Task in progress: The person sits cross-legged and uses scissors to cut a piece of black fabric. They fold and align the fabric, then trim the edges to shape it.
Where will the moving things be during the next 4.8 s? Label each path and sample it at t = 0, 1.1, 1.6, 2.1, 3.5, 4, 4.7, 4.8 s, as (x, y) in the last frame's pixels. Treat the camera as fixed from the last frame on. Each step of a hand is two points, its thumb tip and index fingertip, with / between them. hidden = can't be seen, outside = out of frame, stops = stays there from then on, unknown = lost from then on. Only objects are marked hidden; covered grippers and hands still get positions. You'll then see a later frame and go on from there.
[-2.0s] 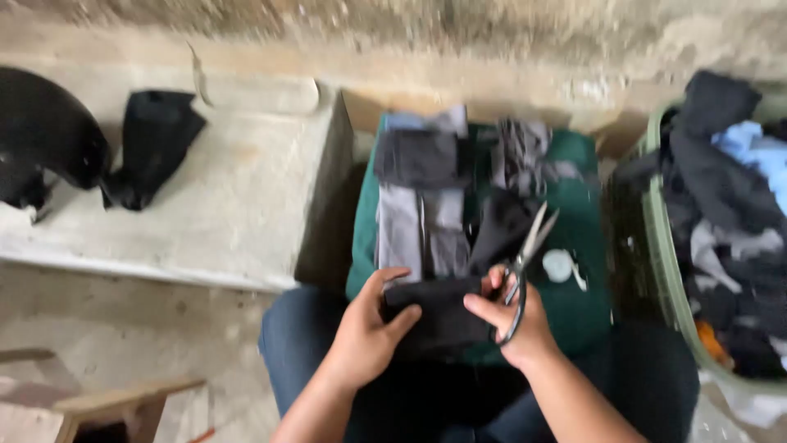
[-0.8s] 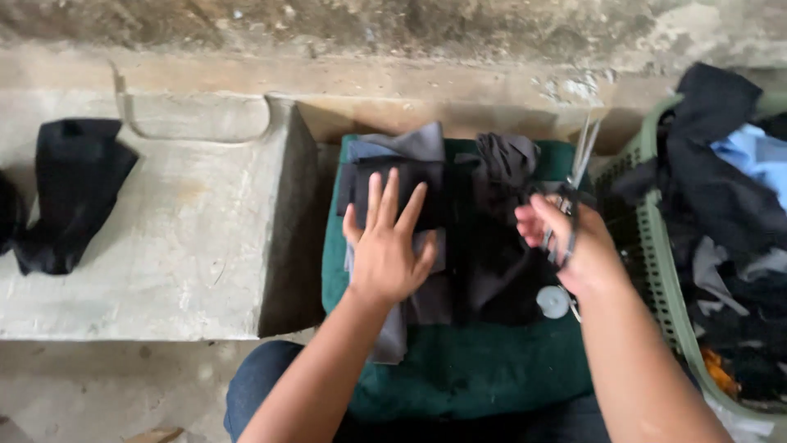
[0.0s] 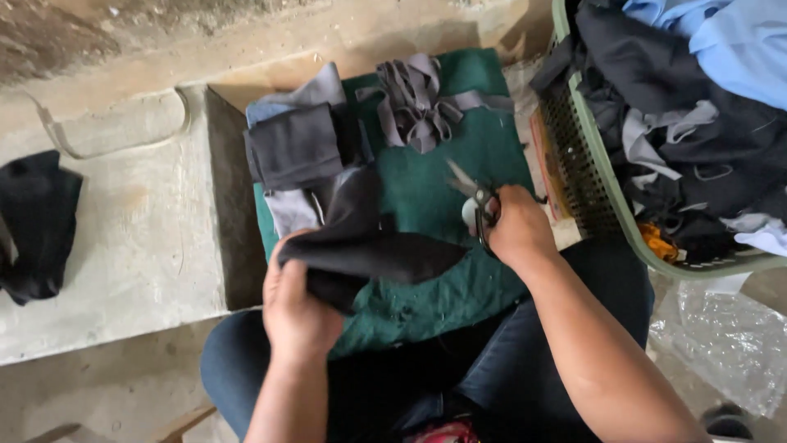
black-handled scissors: (480, 199) (531, 248) (543, 238) (547, 259) (570, 317) (506, 284) (492, 285) (474, 293)
curved black fabric piece: (357, 249) (470, 285) (480, 271) (485, 293) (505, 336) (459, 325) (407, 332) (400, 333)
left hand: (304, 253)/(308, 236) (432, 372)/(431, 359) (432, 372)/(445, 341) (471, 340)/(445, 321) (467, 394)/(459, 378) (415, 335)/(407, 336) (355, 308)/(381, 307) (357, 305)/(385, 299)
right hand: (488, 208)/(499, 213) (451, 256)/(458, 246) (489, 249)/(495, 254) (494, 263)/(499, 268) (499, 336)/(497, 325) (465, 307)/(450, 286) (439, 302)/(459, 288) (424, 339)/(442, 296)

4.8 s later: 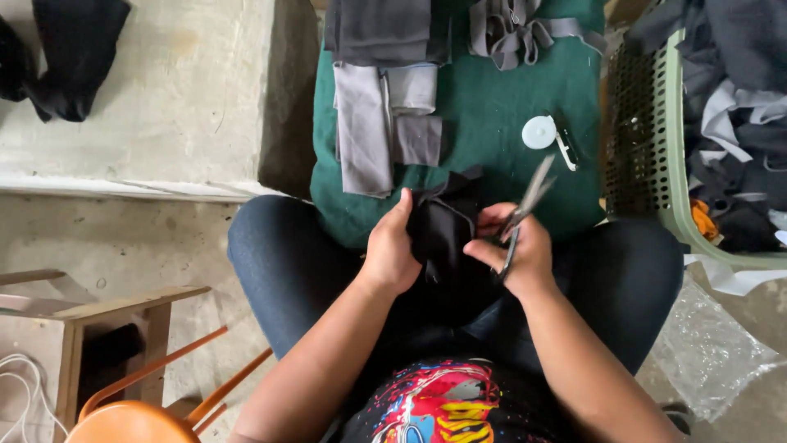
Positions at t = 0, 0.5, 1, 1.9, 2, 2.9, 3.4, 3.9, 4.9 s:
black-handled scissors: (521, 215) (545, 190) (556, 185) (570, 172) (523, 188) (592, 126) (563, 154) (594, 149) (589, 156)
curved black fabric piece: (443, 231) (454, 223) (429, 219) (439, 210) (435, 219) (479, 177) (475, 172) (475, 162) (465, 194)
left hand: (412, 191)/(438, 195) (427, 185)/(444, 194) (397, 185)/(421, 203) (377, 198)/(400, 209) (373, 159)/(404, 180) (424, 202)/(407, 136) (411, 203)/(415, 173) (409, 199)/(399, 155) (402, 264)/(414, 226)
right hand: (460, 247)/(485, 213) (500, 202)/(509, 191) (510, 187)/(510, 188) (556, 169)/(517, 160) (479, 200)/(474, 205) (524, 141)/(540, 152) (512, 184)/(530, 175) (540, 160)/(551, 149) (546, 160)/(564, 162)

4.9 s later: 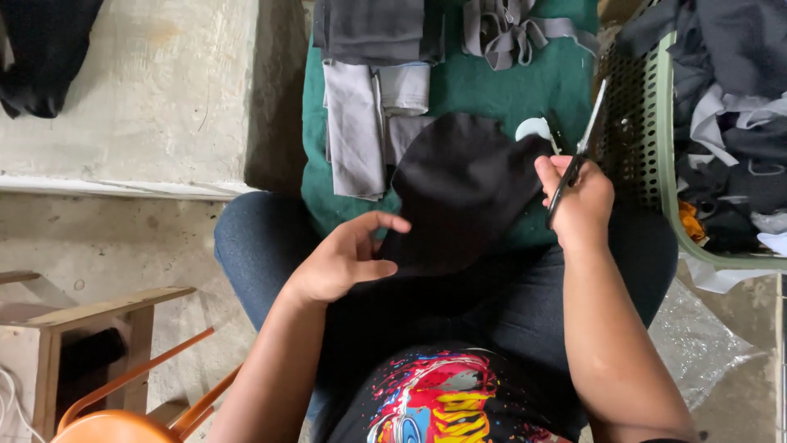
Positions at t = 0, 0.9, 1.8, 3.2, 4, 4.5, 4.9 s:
black-handled scissors: (578, 158) (537, 152) (529, 196) (496, 210) (473, 220) stops
curved black fabric piece: (455, 194) (437, 194) (357, 228) (390, 242) (389, 246) stops
left hand: (392, 268)/(404, 229) (377, 238)/(367, 225) (427, 191)/(438, 165) (442, 173)/(444, 176) (437, 179)/(438, 182) stops
right hand: (536, 161)/(553, 163) (528, 186)/(560, 175) (535, 198)/(490, 206) (470, 225)/(478, 212) (455, 252)/(479, 253) (453, 249)/(481, 253) (452, 247)/(481, 255)

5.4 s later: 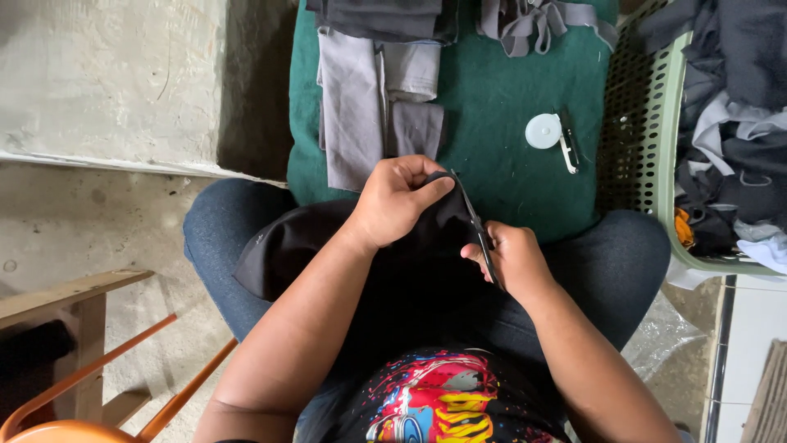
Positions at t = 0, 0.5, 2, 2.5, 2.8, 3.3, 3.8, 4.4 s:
black-handled scissors: (476, 225) (499, 217) (584, 216) outside (651, 239) (688, 269) (612, 254) (587, 254)
curved black fabric piece: (389, 255) (391, 254) (454, 237) (617, 337) (519, 291) (575, 367) (549, 327) (500, 280)
left hand: (449, 182)/(452, 184) (445, 181)/(448, 182) (433, 175)/(433, 175) (576, 366)/(558, 346) (509, 263)/(508, 257) (555, 407)/(551, 396) (560, 330)/(556, 316) (514, 273)/(500, 259)
right hand: (455, 246)/(484, 258) (473, 233)/(488, 248) (523, 231)/(535, 214) (714, 332)/(727, 302) (561, 277)/(586, 242) (602, 333)/(613, 303) (521, 297)/(539, 248) (498, 288)/(525, 249)

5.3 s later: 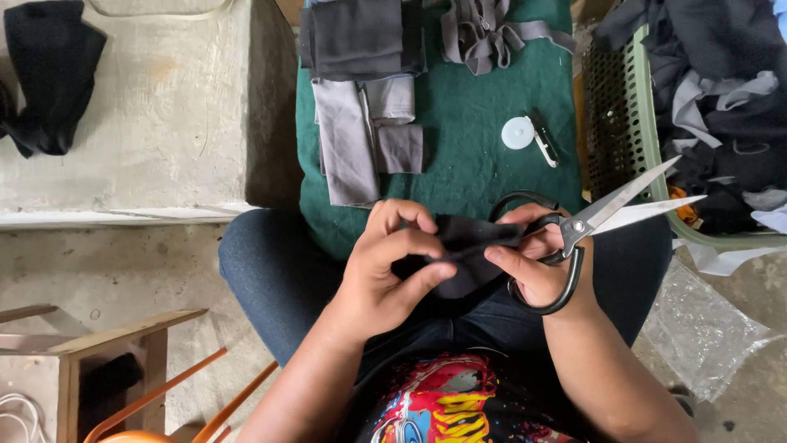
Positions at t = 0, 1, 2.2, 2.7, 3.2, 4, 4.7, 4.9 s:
black-handled scissors: (574, 229) (587, 225) (628, 210) (545, 213) (564, 218) (540, 228) (519, 229) (519, 229)
curved black fabric piece: (467, 253) (460, 255) (467, 263) (457, 250) (451, 247) (437, 249) (435, 270) (437, 274)
left hand: (454, 266)/(445, 257) (447, 262)/(435, 252) (439, 290)/(428, 269) (435, 258)/(428, 246) (425, 248)/(412, 212) (424, 256)/(409, 208) (418, 266)/(394, 201) (420, 271)/(401, 201)
right hand: (491, 252)/(515, 218) (499, 243)/(525, 213) (527, 250)/(534, 211) (481, 247)/(494, 220) (491, 236)/(511, 214) (470, 245)/(486, 226) (451, 273)/(466, 235) (453, 267)/(465, 241)

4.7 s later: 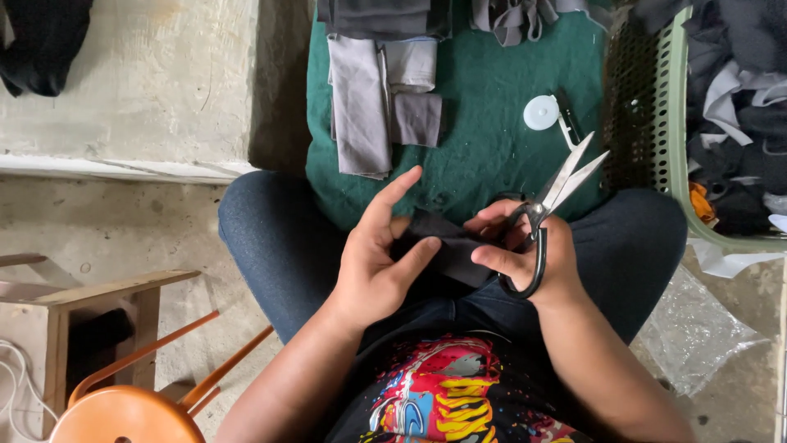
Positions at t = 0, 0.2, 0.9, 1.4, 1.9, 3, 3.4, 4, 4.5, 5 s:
black-handled scissors: (539, 213) (539, 213) (570, 211) (566, 219) (570, 215) (558, 222) (563, 234) (558, 241) (558, 248) (537, 256)
curved black fabric piece: (448, 249) (450, 252) (460, 249) (460, 257) (459, 255) (458, 239) (459, 244) (458, 256) (453, 265) (445, 261)
left hand: (432, 243)/(413, 172) (435, 248)/(422, 172) (430, 231)/(430, 250) (440, 240)/(431, 264) (436, 240)/(436, 260) (433, 236)/(437, 240) (441, 240)/(445, 234) (447, 246)/(453, 241) (443, 253)/(451, 250) (433, 246)/(440, 243)
right hand: (463, 253)/(481, 215) (465, 247)/(480, 221) (489, 230)/(505, 208) (495, 247)/(508, 221) (507, 241)/(511, 221) (494, 242)/(503, 224) (493, 245)/(503, 227) (493, 247)/(505, 231) (497, 255)/(505, 244) (513, 277)/(507, 260)

